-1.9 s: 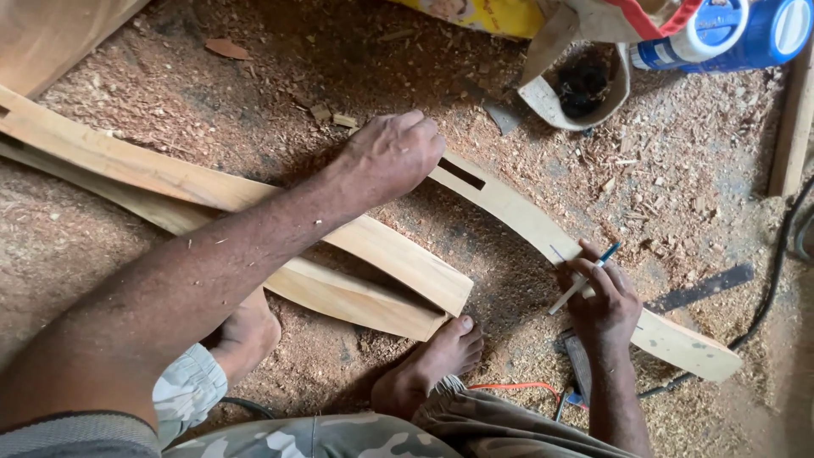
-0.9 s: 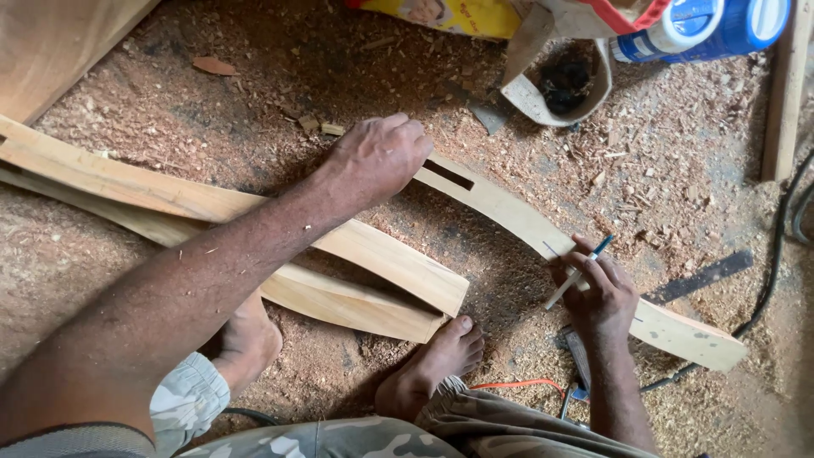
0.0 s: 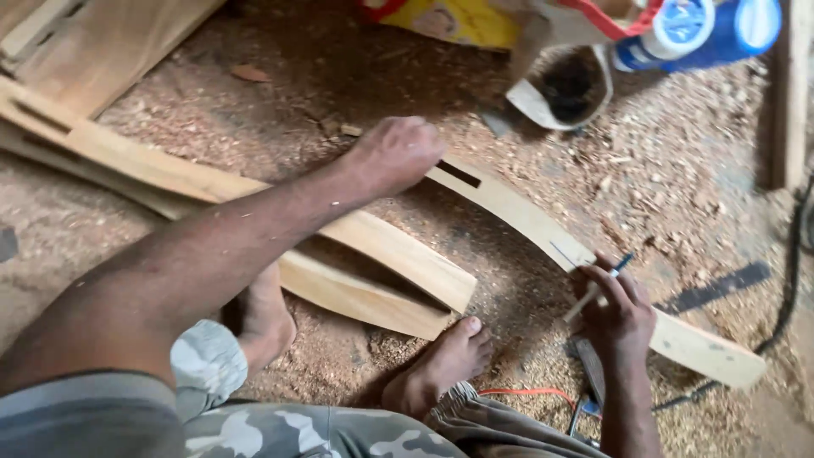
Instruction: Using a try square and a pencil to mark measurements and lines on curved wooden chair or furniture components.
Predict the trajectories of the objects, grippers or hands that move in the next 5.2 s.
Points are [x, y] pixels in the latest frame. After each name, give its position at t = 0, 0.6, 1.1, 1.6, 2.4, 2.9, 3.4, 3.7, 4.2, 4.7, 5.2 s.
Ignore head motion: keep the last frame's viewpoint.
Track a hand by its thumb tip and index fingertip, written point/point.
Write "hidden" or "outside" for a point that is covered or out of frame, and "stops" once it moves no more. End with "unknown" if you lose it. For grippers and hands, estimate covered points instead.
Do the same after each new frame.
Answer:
thin curved slotted template with handwriting: [539, 229] [534, 227] [552, 227] [551, 248] [437, 166] [355, 132] [396, 155] [384, 142] [425, 138] [456, 130] [453, 125]
white pen with blue tip: [598, 289] [600, 288] [605, 288] [706, 409] [636, 311] [563, 271] [571, 274] [572, 267] [644, 307] [718, 280] [704, 288]
thick reddish curved wooden piece: hidden hidden hidden hidden hidden hidden hidden hidden [449, 137] [475, 130] [469, 121]
left hand: [416, 144]/[416, 149] [414, 148]/[419, 152] [427, 146]/[427, 153] [447, 156]/[447, 152] [291, 99]/[289, 80] [190, 60]/[205, 28] [396, 178]/[431, 128] [569, 239]/[593, 223] [583, 296]/[600, 256] stops
right hand: [576, 284]/[582, 274] [577, 282]/[586, 274] [596, 303]/[596, 274] [682, 403]/[700, 386] [625, 317]/[627, 288] [558, 275]/[557, 249] [566, 273]/[565, 254] [564, 273]/[566, 253] [619, 308]/[637, 286] [692, 270]/[670, 269] [677, 265]/[656, 260]

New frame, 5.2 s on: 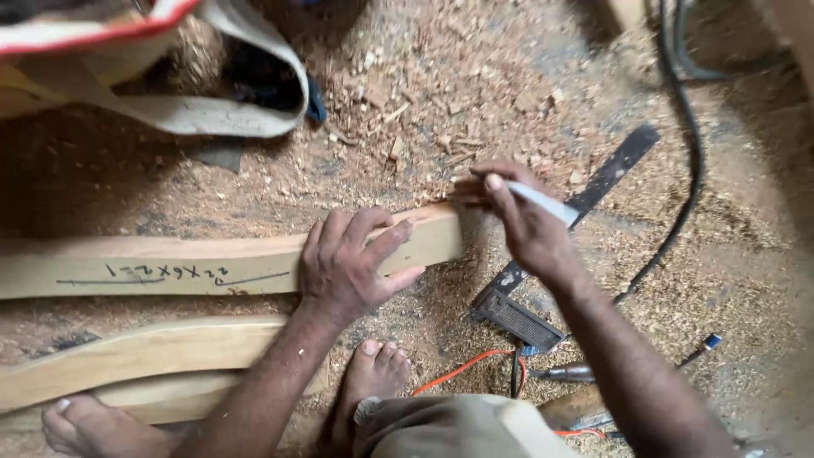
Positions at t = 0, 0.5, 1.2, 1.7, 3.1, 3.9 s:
thin curved slotted template with handwriting: [83, 275] [82, 293] [107, 307] [118, 299] [118, 295] [96, 274]
white pen with blue tip: [528, 195] [518, 242] [519, 203] [510, 190] [506, 177] [511, 294]
thick reddish curved wooden piece: [108, 247] [100, 268] [122, 284] [134, 276] [132, 272] hidden
left hand: [415, 274]/[405, 229] [410, 280]/[402, 241] [418, 286]/[406, 252] [423, 288]/[412, 250] [423, 283]/[411, 244] [417, 255]/[408, 219]
right hand: [484, 190]/[471, 190] [496, 232]/[475, 212] [488, 224]/[477, 227] [483, 213]/[479, 221] [478, 207]/[474, 214] [490, 271]/[493, 263]

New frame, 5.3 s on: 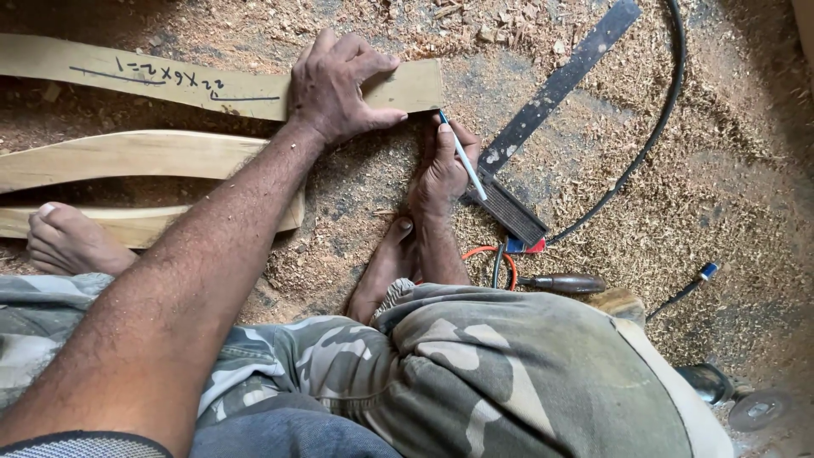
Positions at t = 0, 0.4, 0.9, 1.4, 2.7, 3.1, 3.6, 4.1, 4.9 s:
thin curved slotted template with handwriting: [95, 64] [93, 62] [90, 60] [91, 60] outside stops
white pen with blue tip: [462, 155] [463, 155] [461, 154] [461, 154] [621, 283] [475, 231] [491, 200] [504, 196] [507, 195]
black metal try square: [521, 127] [521, 127] [521, 127] [521, 127] [615, 163] [487, 110] [491, 95] [500, 93] [501, 89]
thick reddish curved wooden piece: hidden hidden hidden hidden [125, 82] [131, 69] [152, 47] [177, 43] [184, 42]
left hand: [402, 118]/[389, 67] [401, 116]/[390, 66] [399, 114]/[388, 64] [399, 116]/[388, 63] [402, 156]/[414, 114] [409, 152]/[405, 128] [406, 196]/[440, 109] [415, 191]/[441, 107] [416, 187]/[443, 103]
right hand: [450, 131]/[455, 125] [449, 130]/[455, 124] [446, 128]/[452, 123] [447, 128]/[452, 122] [581, 251]/[612, 226] [447, 208]/[469, 194] [478, 169]/[484, 159] [482, 164]/[490, 148] [481, 162]/[489, 145]

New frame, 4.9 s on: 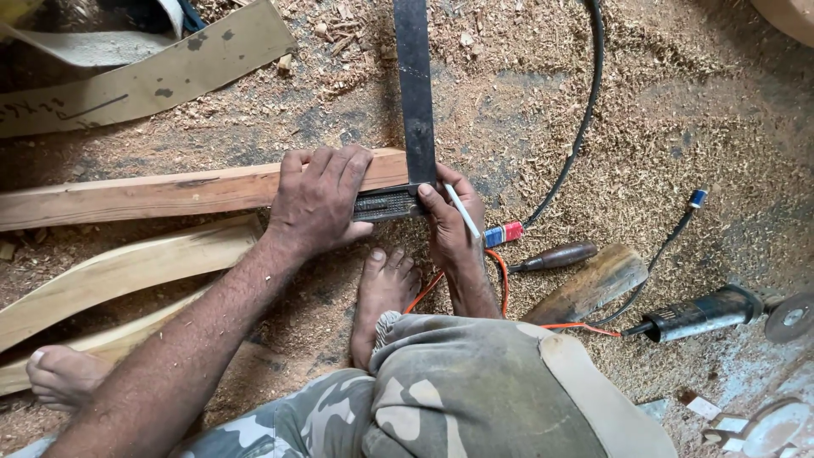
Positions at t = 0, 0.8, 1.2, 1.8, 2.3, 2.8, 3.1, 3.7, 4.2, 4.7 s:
white pen with blue tip: [460, 210] [470, 206] [449, 199] [436, 185] [490, 190] [554, 254] [565, 268] [500, 246] [462, 206] [464, 196]
black metal try square: [416, 112] [416, 111] [410, 107] [413, 96] [425, 111] [521, 133] [538, 138] [448, 131] [415, 97] [408, 97]
thick reddish curved wooden piece: [95, 204] [92, 203] [86, 205] [90, 207] [90, 223] [85, 240] [82, 243] [112, 256] [112, 241] [114, 241]
left hand: [370, 231]/[360, 150] [374, 232]/[359, 149] [372, 237]/[358, 150] [378, 227]/[360, 151] [378, 205]/[368, 159] [331, 223]/[311, 184] [325, 206]/[299, 154] [348, 201]/[336, 152] [383, 224]/[358, 137] [379, 228]/[355, 139]
right hand: [422, 188]/[429, 164] [449, 181]/[457, 156] [422, 178]/[428, 167] [408, 172]/[414, 169] [460, 154]/[462, 138] [509, 228]/[515, 204] [530, 239]/[535, 214] [460, 218]/[464, 194] [422, 179]/[430, 156] [424, 168]/[427, 145]

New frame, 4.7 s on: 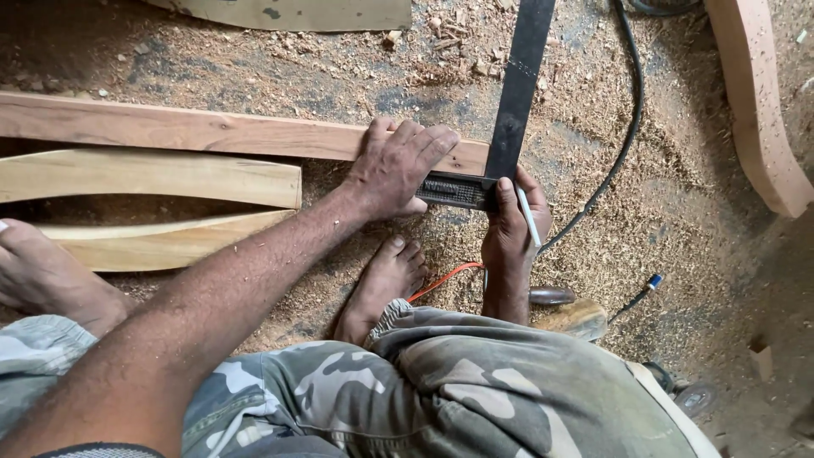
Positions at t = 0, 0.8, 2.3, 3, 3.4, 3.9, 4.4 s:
white pen with blue tip: [528, 216] [522, 214] [486, 198] [615, 271] [629, 341] [415, 233] [418, 225]
black metal try square: [511, 117] [508, 117] [505, 101] [617, 164] [624, 203] [415, 155] [414, 157]
thick reddish curved wooden piece: [159, 127] [153, 126] [124, 117] [145, 127] [156, 106] [161, 131] [168, 117]
left hand: [423, 219]/[452, 131] [422, 216]/[451, 131] [415, 207]/[445, 131] [428, 182]/[447, 134] [402, 192]/[416, 139] [412, 155]/[395, 75] [420, 151]/[422, 105]
right hand: [506, 181]/[509, 163] [502, 181]/[506, 164] [469, 167]/[473, 175] [589, 236]/[599, 217] [614, 296]/[618, 281] [399, 218]/[418, 206] [401, 212]/[418, 198]

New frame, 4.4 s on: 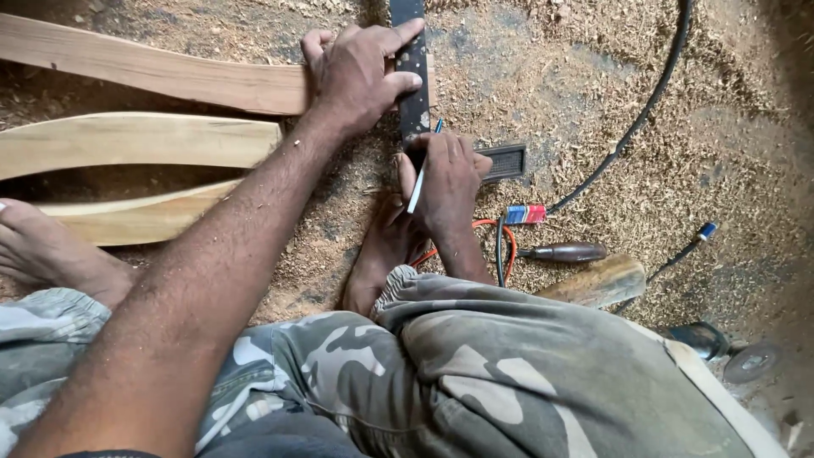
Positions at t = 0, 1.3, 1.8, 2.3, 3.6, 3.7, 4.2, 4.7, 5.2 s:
white pen with blue tip: [422, 172] [433, 171] [472, 140] [465, 145] [463, 143] [464, 144] [475, 149] [477, 111] [482, 94]
black metal try square: [412, 92] [413, 98] [414, 99] [414, 97] [421, 87] [421, 87] [419, 82] stops
thick reddish curved wooden piece: [121, 62] [124, 59] [115, 58] [98, 48] [98, 33] [96, 32] [86, 32] [87, 21] [82, 25]
right hand: [402, 158]/[420, 141] [414, 152]/[428, 131] [451, 122]/[451, 116] [444, 127]/[447, 116] [429, 117]/[440, 116] [430, 116]/[440, 115] [456, 123]/[459, 117] [456, 88]/[462, 73] [459, 73]/[459, 60]

